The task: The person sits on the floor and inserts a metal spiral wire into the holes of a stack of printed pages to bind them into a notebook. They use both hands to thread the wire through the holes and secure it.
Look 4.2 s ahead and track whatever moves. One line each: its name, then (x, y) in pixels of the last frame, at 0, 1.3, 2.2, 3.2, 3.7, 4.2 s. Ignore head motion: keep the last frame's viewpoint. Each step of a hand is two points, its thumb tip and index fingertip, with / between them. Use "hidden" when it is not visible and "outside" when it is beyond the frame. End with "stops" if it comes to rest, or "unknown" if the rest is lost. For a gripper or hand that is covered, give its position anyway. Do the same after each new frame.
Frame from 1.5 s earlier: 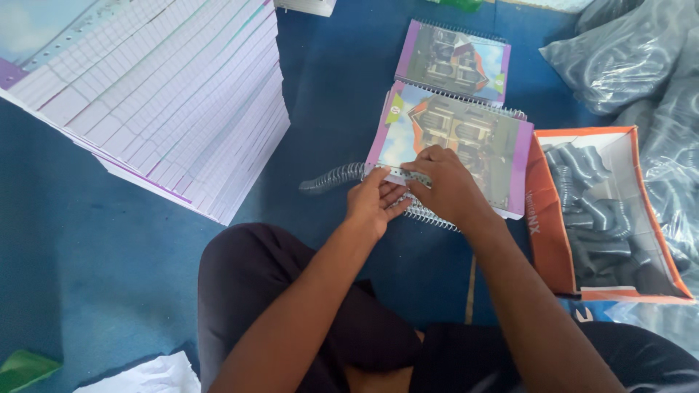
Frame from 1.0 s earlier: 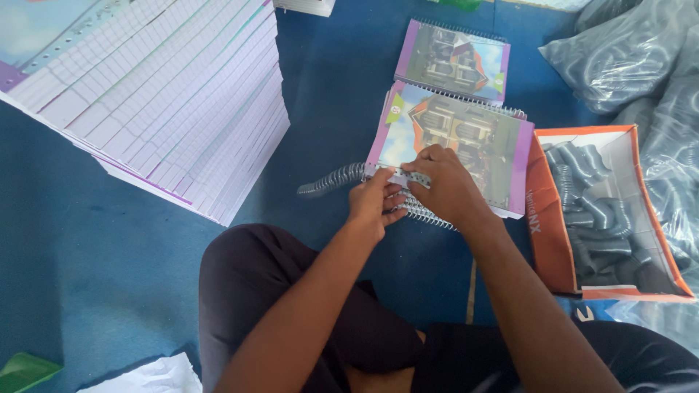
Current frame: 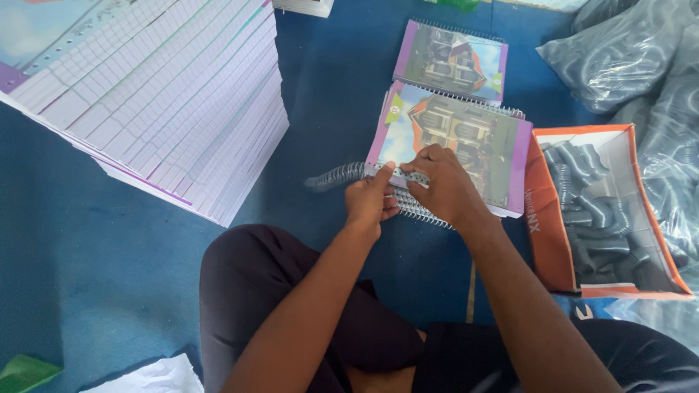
metal spiral wire: (352, 171) (348, 169) (343, 158) (343, 159) (344, 160) (348, 162)
left hand: (392, 166)/(390, 183) (388, 161)/(392, 183) (359, 161)/(352, 166) (364, 163)/(353, 162) (362, 154)/(366, 168) (371, 151)/(362, 169)
right hand: (410, 187)/(405, 166) (401, 188)/(404, 173) (400, 183)/(405, 167) (387, 165)/(375, 185) (383, 168)/(379, 177) (375, 169)/(373, 175)

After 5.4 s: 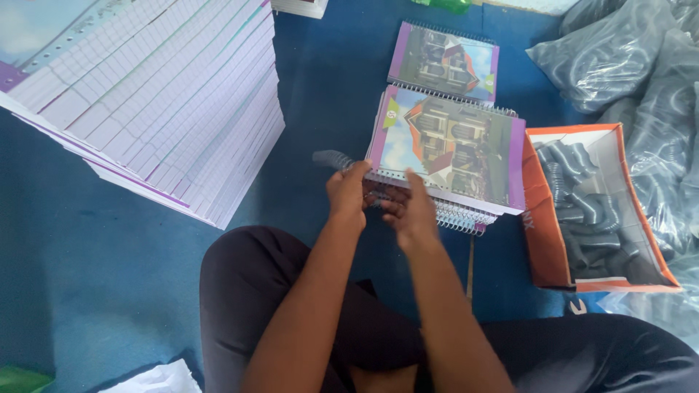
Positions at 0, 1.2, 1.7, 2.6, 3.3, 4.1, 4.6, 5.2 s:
left hand: (366, 160)/(362, 167) (366, 168)/(366, 170) (369, 162)/(367, 172) (375, 162)/(370, 177) (372, 169)/(359, 169) (377, 169)/(366, 168) (369, 158)/(369, 173) (379, 168)/(364, 173)
right hand: (412, 171)/(398, 180) (433, 181)/(421, 194) (391, 183)/(392, 182) (406, 172)/(389, 182) (406, 171)/(392, 181) (408, 164)/(386, 187) (391, 176)/(392, 177) (397, 159)/(385, 187)

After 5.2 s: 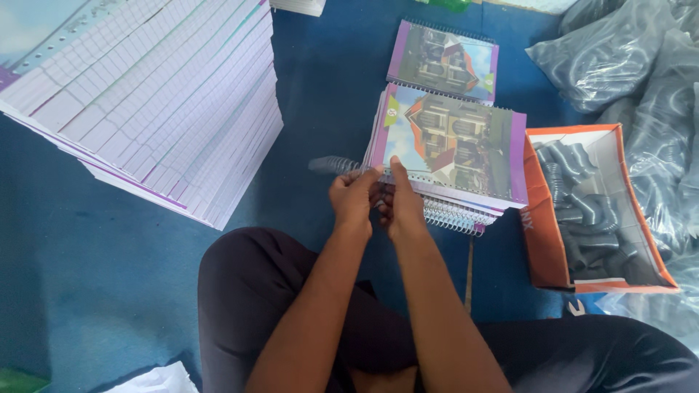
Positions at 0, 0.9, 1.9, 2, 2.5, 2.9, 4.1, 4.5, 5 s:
metal spiral wire: (347, 166) (352, 168) (344, 169) (344, 169) (340, 164) (331, 170) (341, 169) (336, 166) (344, 165)
right hand: (396, 159)/(384, 187) (393, 168)/(389, 184) (409, 172)/(396, 189) (410, 170)/(392, 188) (411, 175)/(400, 185) (401, 178)/(389, 182) (401, 166)/(385, 180) (403, 163)/(382, 192) (381, 179)/(382, 178)

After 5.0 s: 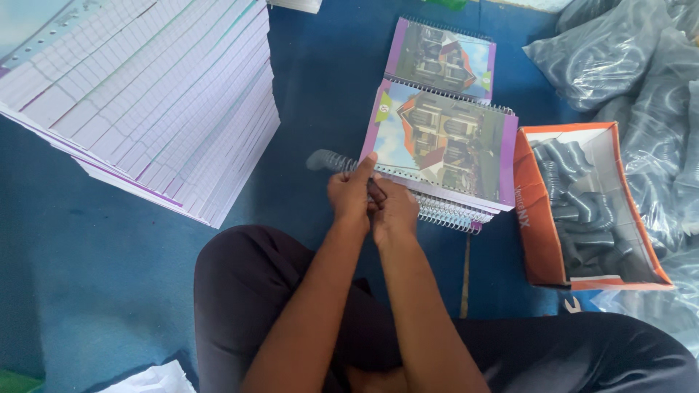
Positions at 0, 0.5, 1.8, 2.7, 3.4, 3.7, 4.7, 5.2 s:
metal spiral wire: (343, 164) (344, 164) (343, 172) (338, 168) (330, 163) stops
left hand: (372, 154)/(360, 173) (373, 167)/(368, 175) (365, 160)/(370, 177) (364, 163)/(353, 172) (358, 163)/(348, 160) (352, 161)/(343, 157) (360, 156)/(347, 161) (358, 164)/(346, 166)
right hand: (380, 177)/(381, 176) (385, 163)/(374, 186) (384, 169)/(378, 182) (393, 171)/(383, 184) (401, 171)/(390, 183) (397, 170)/(385, 178) stops

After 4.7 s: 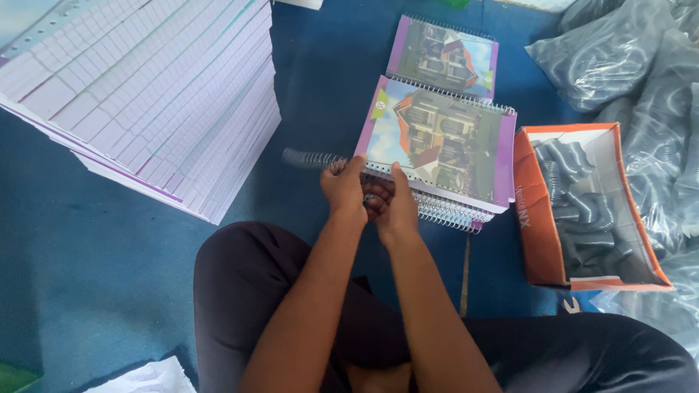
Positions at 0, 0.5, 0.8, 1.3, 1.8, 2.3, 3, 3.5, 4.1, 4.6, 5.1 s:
left hand: (362, 155)/(349, 160) (359, 162)/(348, 165) (364, 152)/(358, 166) (367, 162)/(367, 168) (370, 152)/(365, 174) (359, 163)/(363, 167) (367, 158)/(355, 171) (358, 166)/(346, 162) (360, 157)/(354, 168) (361, 164)/(351, 164) (365, 169)/(352, 167)
right hand: (398, 166)/(378, 180) (396, 165)/(377, 187) (388, 168)/(382, 171) (396, 161)/(381, 188) (382, 176)/(385, 173) (389, 167)/(386, 179) (399, 170)/(385, 180) (402, 168)/(383, 193) (387, 173)/(387, 178) (396, 174)/(385, 183) (402, 166)/(391, 198)

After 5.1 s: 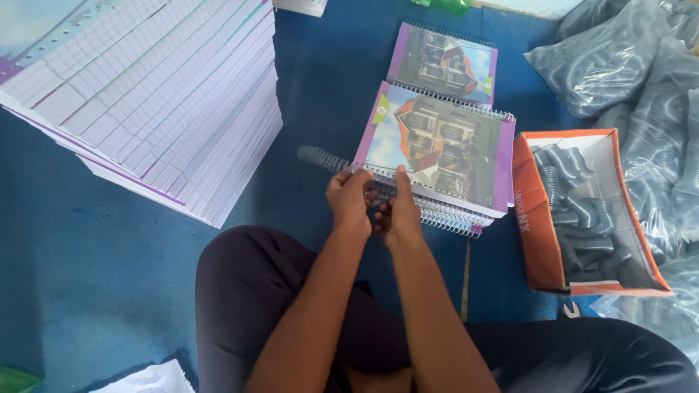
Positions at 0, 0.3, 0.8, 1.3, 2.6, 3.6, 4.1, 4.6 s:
left hand: (368, 171)/(355, 170) (370, 160)/(361, 176) (365, 171)/(363, 171) (374, 160)/(369, 184) (369, 154)/(365, 176) (375, 154)/(368, 175) (366, 165)/(364, 174) (358, 160)/(364, 172)
right hand: (405, 169)/(393, 201) (383, 184)/(383, 182) (389, 172)/(387, 192) (402, 178)/(387, 186) (390, 178)/(390, 181) (388, 180)/(392, 179) (399, 166)/(390, 187) (413, 174)/(393, 187)

